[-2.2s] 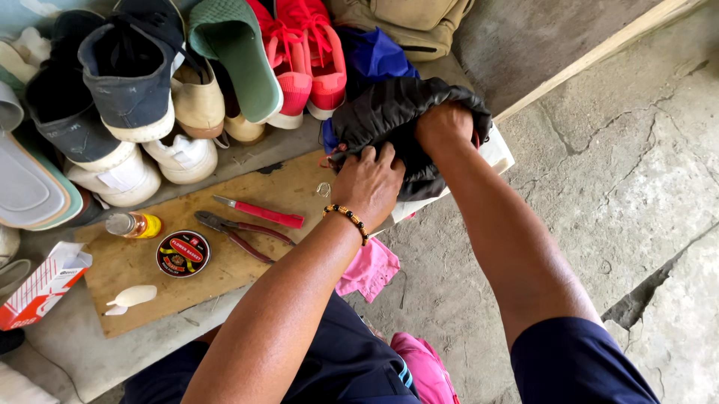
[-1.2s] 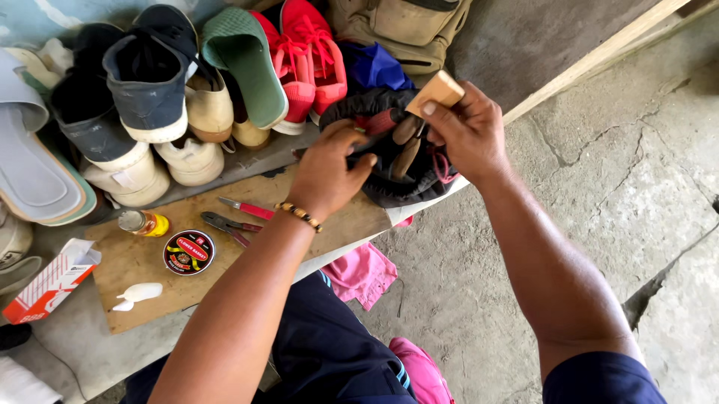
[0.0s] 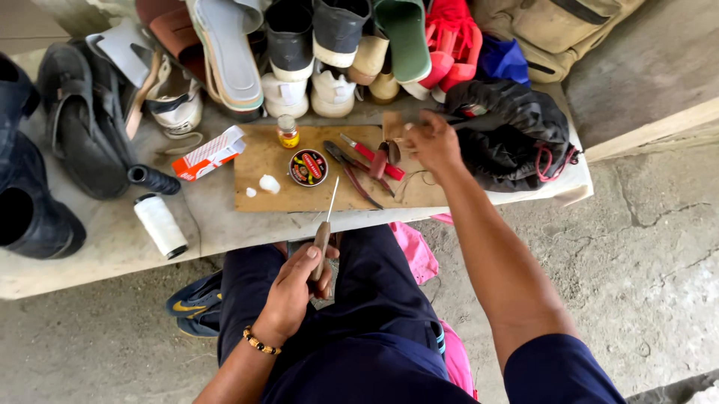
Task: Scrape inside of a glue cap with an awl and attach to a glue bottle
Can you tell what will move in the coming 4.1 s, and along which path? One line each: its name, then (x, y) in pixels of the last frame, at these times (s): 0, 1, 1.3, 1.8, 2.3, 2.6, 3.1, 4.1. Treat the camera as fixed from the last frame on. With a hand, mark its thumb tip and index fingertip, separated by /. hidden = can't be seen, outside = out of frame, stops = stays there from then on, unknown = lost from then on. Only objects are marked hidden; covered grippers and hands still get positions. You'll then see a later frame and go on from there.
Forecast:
long wooden-handled awl: (322, 238) (351, 257) (350, 253) (311, 260) (286, 256) (281, 256) (276, 256) (258, 258)
white conical glue cap: (250, 192) (250, 192) (253, 192) (222, 213) (231, 226) (241, 229) (229, 217) (222, 226)
left hand: (315, 248)/(339, 259) (261, 202)/(241, 176) (254, 200)/(246, 173) (200, 203)/(221, 211) (209, 219)/(228, 219) (219, 223)/(234, 222) (204, 211)/(217, 209) (195, 219)/(213, 223)
right hand: (408, 126)/(417, 113) (345, 265)/(342, 257) (348, 262)/(344, 252) (318, 271)/(303, 244) (294, 272)/(284, 242) (290, 272)/(276, 245) (279, 271)/(268, 241) (263, 271)/(249, 245)

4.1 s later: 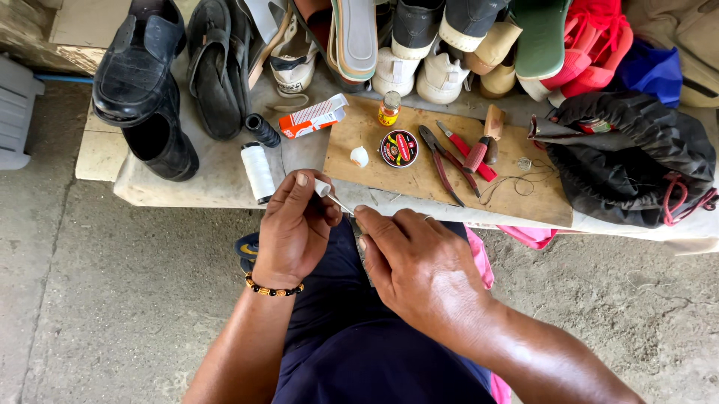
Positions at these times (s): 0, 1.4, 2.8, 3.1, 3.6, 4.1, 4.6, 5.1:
long wooden-handled awl: (363, 224) (363, 239) (368, 245) (392, 246) (482, 213) (476, 187) (453, 153) (459, 144)
white conical glue cap: (321, 187) (309, 187) (315, 198) (302, 191) (324, 193) (330, 187) (371, 212) (397, 225)
left hand: (306, 175)/(320, 182) (292, 170)/(311, 178) (297, 180)/(324, 192) (284, 182)/(298, 182) (304, 182)/(328, 183) (313, 173)/(333, 180) (357, 197)/(371, 209) (388, 211)/(396, 219)
right hand: (364, 238)/(359, 210) (378, 255)/(364, 217) (388, 253)/(386, 219) (392, 262)/(381, 224) (462, 232)/(460, 215) (453, 213)/(449, 194) (431, 161)/(441, 135) (458, 160)/(471, 138)

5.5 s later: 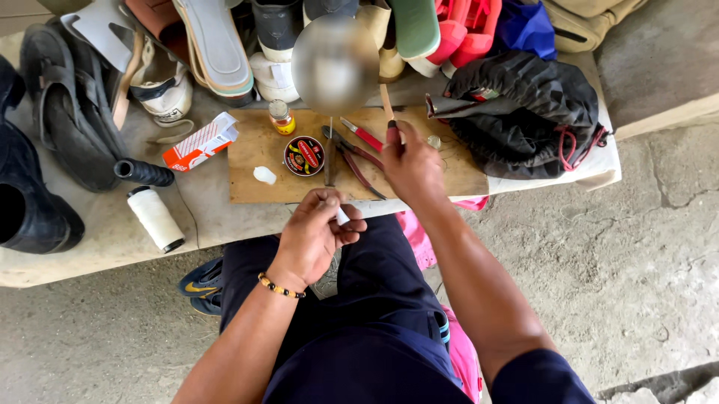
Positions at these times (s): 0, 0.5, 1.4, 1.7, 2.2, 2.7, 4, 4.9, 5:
short wooden-handled awl: (401, 137) (360, 187) (359, 176) (385, 216) (395, 229) (373, 220) (344, 216) (331, 214) (330, 214)
red-handled tool stuck in a tan block: (391, 121) (362, 165) (361, 159) (335, 121) (369, 127) stops
white conical glue cap: (340, 215) hidden hidden hidden hidden (320, 182) (313, 191) (305, 197) (296, 190)
left hand: (336, 197)/(339, 199) (360, 141)/(364, 157) (347, 137)/(355, 151) (320, 98)/(326, 112) (340, 126)/(348, 134) (309, 169)/(311, 165) (295, 170)/(318, 174) (291, 177)/(308, 178) (281, 170)/(300, 171)
right hand: (389, 137)/(397, 125) (380, 182)/(369, 163) (363, 178)/(363, 185) (390, 215)/(385, 223) (405, 230)/(392, 229) (360, 231)/(364, 203) (325, 221)/(333, 197) (302, 218)/(315, 198) (314, 219)/(317, 199)

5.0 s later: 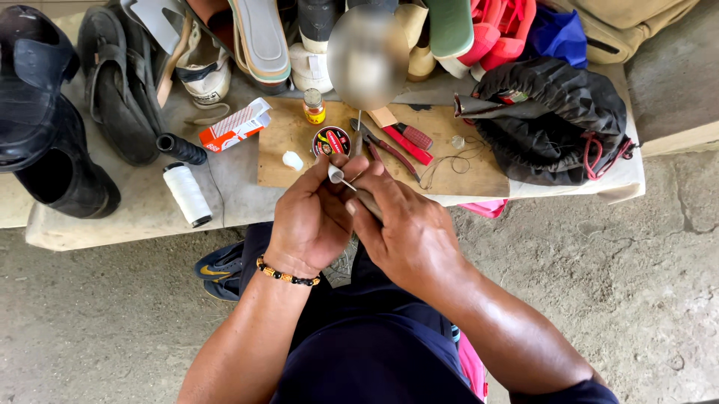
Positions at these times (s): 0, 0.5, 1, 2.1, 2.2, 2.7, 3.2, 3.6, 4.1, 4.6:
short wooden-handled awl: (366, 200) (379, 215) (370, 203) (387, 224) (387, 226) (384, 227) (368, 228) (360, 220) (372, 224) (366, 228)
white conical glue cap: (335, 174) (337, 173) (342, 176) (347, 204) (345, 205) (345, 206) (338, 203) (330, 192) (304, 187) (303, 192)
left hand: (322, 154)/(341, 157) (328, 157)/(347, 159) (329, 158)/(353, 159) (350, 208)/(373, 190) (350, 208)/(374, 192) (349, 206)/(372, 194) (334, 210)/(359, 203) (326, 197)/(348, 191) (290, 177)/(309, 178) (288, 175)/(311, 188)
right hand: (354, 201)/(357, 182) (363, 218)/(368, 194) (356, 206)/(365, 184) (383, 229)/(370, 216) (381, 226)/(370, 215) (377, 230)/(367, 232) (369, 230)/(365, 238) (371, 210)/(364, 228) (365, 235)/(359, 202) (359, 244)/(358, 208)

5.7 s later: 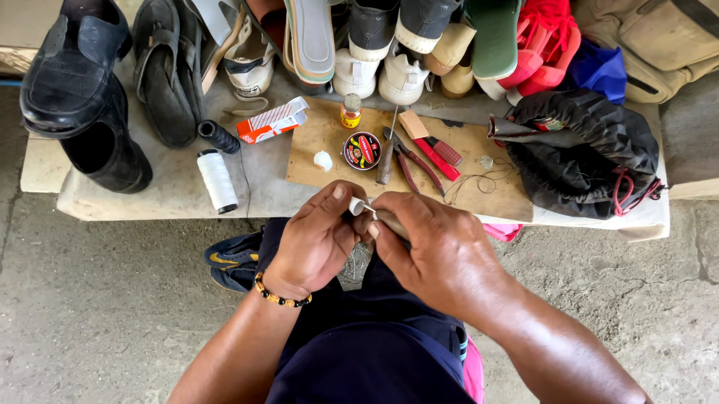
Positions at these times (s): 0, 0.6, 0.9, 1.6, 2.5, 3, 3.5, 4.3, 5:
short wooden-handled awl: (390, 221) (408, 250) (406, 251) (380, 243) (376, 228) (366, 222) (370, 221) (370, 232) (347, 210)
white conical glue cap: (356, 205) (345, 210) (345, 211) (348, 215) (343, 207) (342, 199) (345, 192) (321, 192) (325, 188)
left hand: (341, 191)/(361, 195) (335, 186)/(358, 214) (335, 189)/(349, 216) (335, 195)/(357, 212) (321, 191)/(357, 193) (321, 169)/(368, 184) (324, 165)/(363, 177) (305, 164)/(335, 169) (304, 164)/(343, 176)
right hand: (373, 230)/(377, 203) (393, 264)/(395, 229) (390, 265)/(394, 230) (370, 254)/(372, 220) (365, 244)/(364, 204) (351, 224)/(351, 204) (359, 217)/(356, 202) (357, 240)/(355, 207) (337, 209)/(339, 194)

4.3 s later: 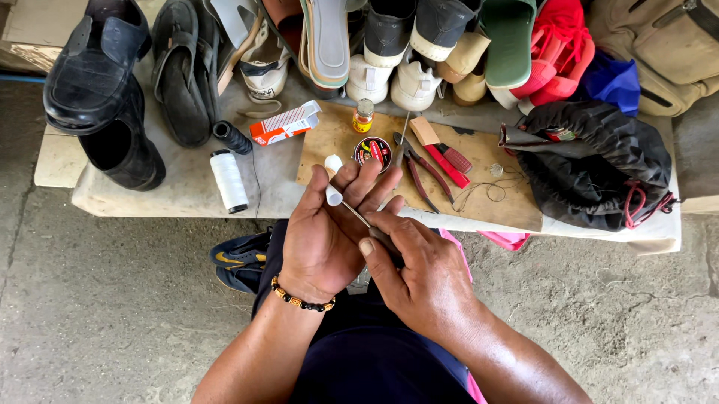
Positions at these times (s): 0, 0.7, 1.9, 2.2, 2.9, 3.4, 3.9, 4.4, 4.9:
short wooden-handled awl: (382, 238) (358, 215) (386, 220) (391, 227) (409, 228) (399, 233) (403, 233) (385, 225) (383, 217)
white conical glue cap: (334, 196) (337, 193) (353, 193) (366, 195) (366, 210) (369, 207) (364, 211) (361, 192) (361, 184)
left hand: (319, 169)/(349, 174) (317, 169)/(356, 181) (346, 189)/(358, 170) (363, 197)/(377, 180) (370, 208)/(387, 189) (360, 210)/(378, 191) (357, 216)/(380, 194) (353, 196)/(374, 179) (353, 190)/(369, 169)
right hand: (369, 245)/(368, 212) (349, 213)/(351, 199) (377, 223)/(372, 204) (380, 229)/(376, 212) (395, 227)/(389, 223) (399, 236)/(388, 219) (395, 237)/(379, 219) (387, 222)/(371, 210) (388, 216)/(372, 210)

